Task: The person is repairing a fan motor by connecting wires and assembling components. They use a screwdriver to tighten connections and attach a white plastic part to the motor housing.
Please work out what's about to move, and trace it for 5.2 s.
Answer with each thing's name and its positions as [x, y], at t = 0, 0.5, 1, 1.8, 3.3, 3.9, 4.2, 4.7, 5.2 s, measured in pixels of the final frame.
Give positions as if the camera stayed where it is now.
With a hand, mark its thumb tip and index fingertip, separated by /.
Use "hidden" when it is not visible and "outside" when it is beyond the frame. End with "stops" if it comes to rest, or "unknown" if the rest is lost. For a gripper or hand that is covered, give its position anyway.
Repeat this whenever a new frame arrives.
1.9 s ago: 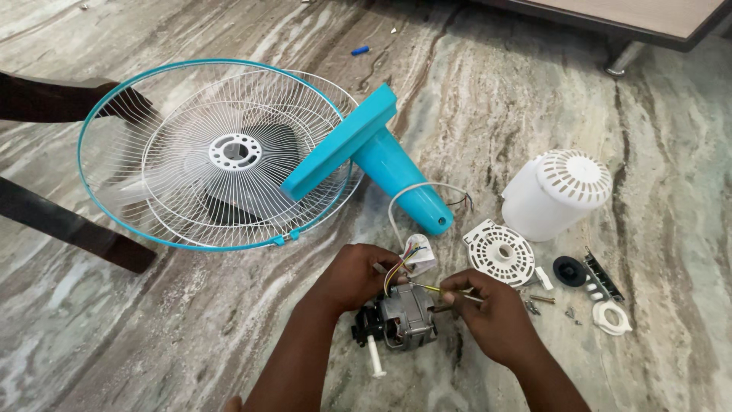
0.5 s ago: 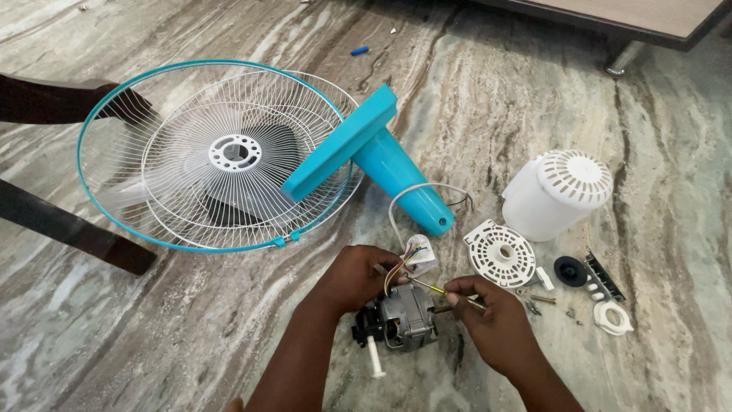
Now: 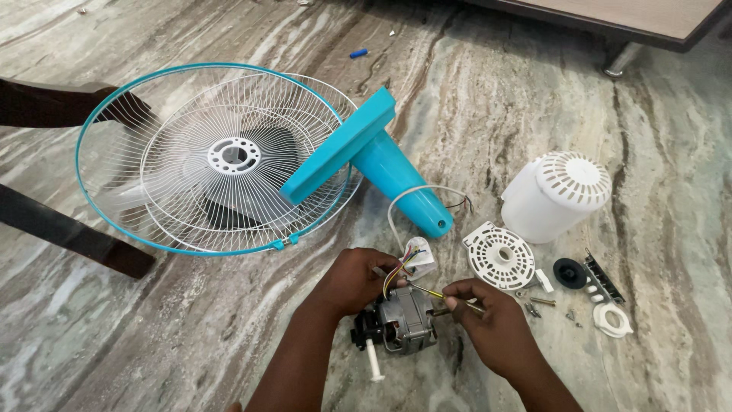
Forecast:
yellow-handled screwdriver: [450, 299] [448, 299] [446, 300] [433, 299] [442, 302] [443, 307] [432, 300] [424, 295] [427, 296]
left hand: [405, 284]/[404, 272] [403, 285]/[403, 271] [403, 287]/[403, 273] [396, 284]/[401, 272] [400, 286]/[398, 273] [400, 285]/[398, 271] [396, 279]/[392, 270] [394, 263]/[389, 269] [395, 262]/[388, 264]
right hand: [449, 304]/[445, 297] [447, 303]/[445, 295] [444, 301]/[443, 293] [441, 301]/[443, 308] [436, 311]/[446, 315] [448, 299]/[440, 316] [437, 308]/[438, 315] [432, 301]/[437, 310] [437, 302]/[434, 320]

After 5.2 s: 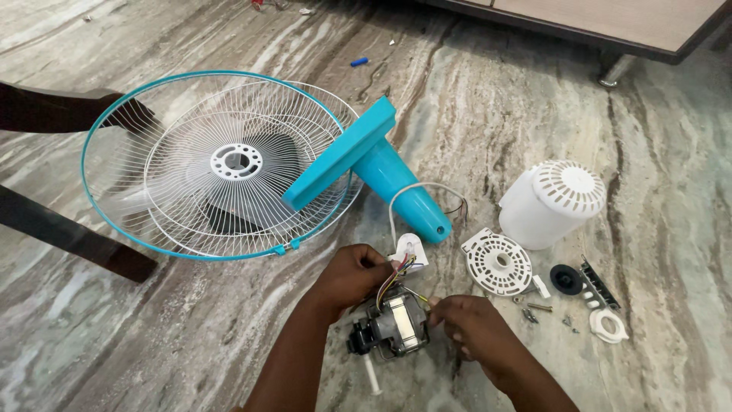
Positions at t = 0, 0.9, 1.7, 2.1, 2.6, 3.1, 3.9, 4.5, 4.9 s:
gray metal fan motor with black gearbox: [395, 326] [397, 327] [400, 326] [407, 322] stops
yellow-handled screwdriver: [427, 301] [420, 297] [433, 293] [428, 287] [438, 292] [429, 291] [428, 292] [435, 294] [429, 292]
white plastic neck bracket with cable: [409, 253] [397, 249] [392, 245] [386, 244] [390, 244] [387, 246] stops
left hand: [394, 267]/[387, 269] [399, 257]/[395, 276] [388, 260]/[394, 270] [386, 256]/[391, 267] [395, 257]/[402, 269] [390, 257]/[402, 269] [392, 256]/[404, 272] [387, 256]/[402, 268] [395, 258]/[407, 265]
right hand: [437, 307]/[433, 326] [427, 300]/[433, 305] [433, 298]/[432, 290] [433, 287]/[431, 285] [431, 297]/[435, 287] [432, 286]/[436, 301] [434, 295]/[432, 295] [435, 302]/[433, 293] [436, 301]/[433, 290]

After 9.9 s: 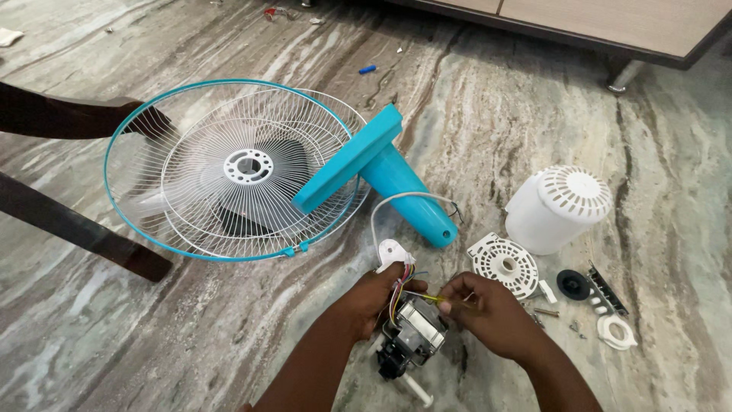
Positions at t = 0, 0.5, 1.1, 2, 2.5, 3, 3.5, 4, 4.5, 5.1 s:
gray metal fan motor with black gearbox: [415, 332] [416, 331] [415, 333] [408, 331] [406, 324] [419, 329] [418, 324] [420, 320] [440, 325] [449, 337]
yellow-handled screwdriver: [440, 300] [435, 300] [433, 301] [454, 310] [454, 342] [453, 385] stops
white plastic neck bracket with cable: [393, 255] [393, 254] [391, 256] [398, 253] [403, 245] [420, 260] [410, 256] [387, 247] [408, 250] [429, 262]
left hand: [404, 265]/[416, 277] [403, 265]/[416, 276] [396, 264]/[415, 275] [406, 257]/[415, 274] [414, 243]/[419, 254] [428, 256]/[426, 261] [426, 251]/[423, 253] [405, 239]/[392, 252] [429, 235]/[423, 247] [448, 274]/[458, 258]
right hand: [442, 308]/[443, 303] [441, 290]/[446, 313] [439, 305]/[440, 304] [460, 319]/[466, 320] [412, 296]/[428, 283] [437, 294]/[440, 289] [401, 322]/[430, 281] [397, 332]/[432, 263] [427, 321]/[436, 280] [455, 319]/[426, 303]

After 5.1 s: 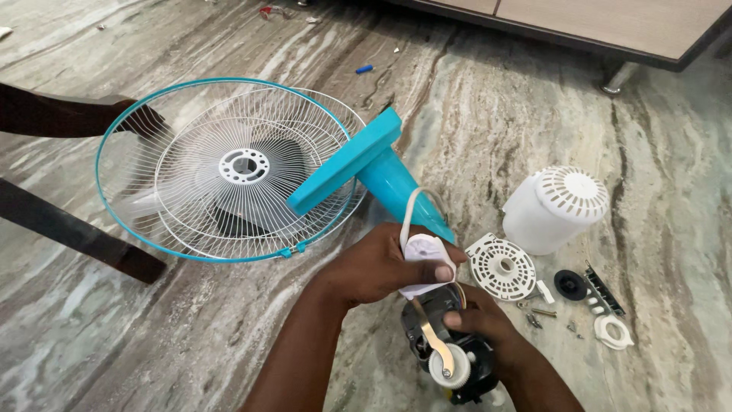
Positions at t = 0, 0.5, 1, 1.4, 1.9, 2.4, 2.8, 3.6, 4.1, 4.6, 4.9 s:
gray metal fan motor with black gearbox: [446, 338] [440, 325] [437, 319] [433, 320] [432, 320] [435, 318] [434, 317] [436, 315] [444, 316] [446, 309] [449, 307]
white plastic neck bracket with cable: [426, 263] [417, 257] [411, 253] [403, 258] [405, 258] [408, 253] [415, 248] [410, 253] [410, 255] [410, 251] [405, 263]
left hand: [445, 275]/[455, 259] [437, 243]/[438, 250] [424, 226]/[431, 245] [414, 232]/[404, 247] [416, 230]/[410, 246] [422, 226]/[417, 247] [433, 234]/[425, 246] [419, 249]/[426, 230] [413, 256]/[432, 231] [414, 230]/[424, 225] [409, 234]/[407, 252]
right hand: [452, 319]/[423, 303] [441, 306]/[417, 294] [431, 298]/[423, 295] [422, 300]/[426, 299] [420, 300]/[424, 295] [423, 298]/[426, 293] [430, 299]/[428, 285] [436, 296]/[423, 286] [451, 290]/[429, 295] [448, 287]/[432, 279] [432, 299]/[444, 282]

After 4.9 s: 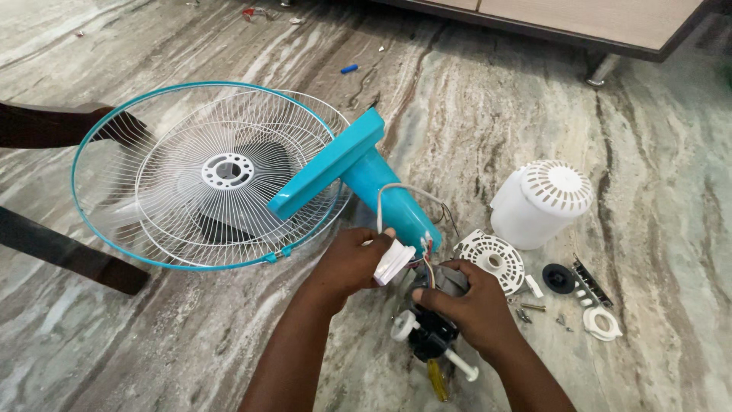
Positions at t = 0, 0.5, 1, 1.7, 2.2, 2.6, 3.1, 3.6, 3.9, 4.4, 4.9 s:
gray metal fan motor with black gearbox: [437, 304] [438, 302] [438, 303] [448, 316] [468, 274] [478, 276] [469, 283] [479, 301] [487, 278] [525, 279] [511, 291]
white plastic neck bracket with cable: [392, 261] [389, 269] [383, 271] [397, 279] [408, 284] [423, 293] [413, 294] [434, 315] [447, 327] [442, 303] [421, 316]
left hand: [395, 232]/[394, 250] [383, 237]/[385, 264] [371, 225]/[359, 236] [383, 306]/[407, 256] [433, 304]/[414, 253] [450, 311]/[421, 262] [447, 311]/[424, 261] [465, 351]/[471, 311] [467, 365]/[473, 326] [442, 284]/[451, 302] [413, 255]/[442, 308]
right hand: [419, 296]/[432, 279] [416, 305]/[444, 270] [420, 307]/[441, 266] [423, 323]/[445, 279] [574, 294]/[520, 253] [467, 327]/[519, 248] [468, 353]/[506, 246] [520, 327]/[497, 260] [526, 287]/[507, 250] [574, 281]/[533, 254] [566, 298]/[501, 267]

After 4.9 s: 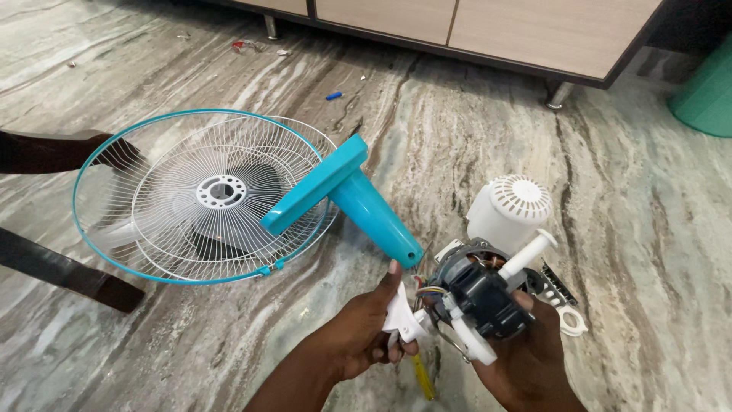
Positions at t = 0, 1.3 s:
white plastic neck bracket with cable: [403, 317] [432, 323]
left hand: [393, 261]/[421, 309] [447, 355]/[426, 326]

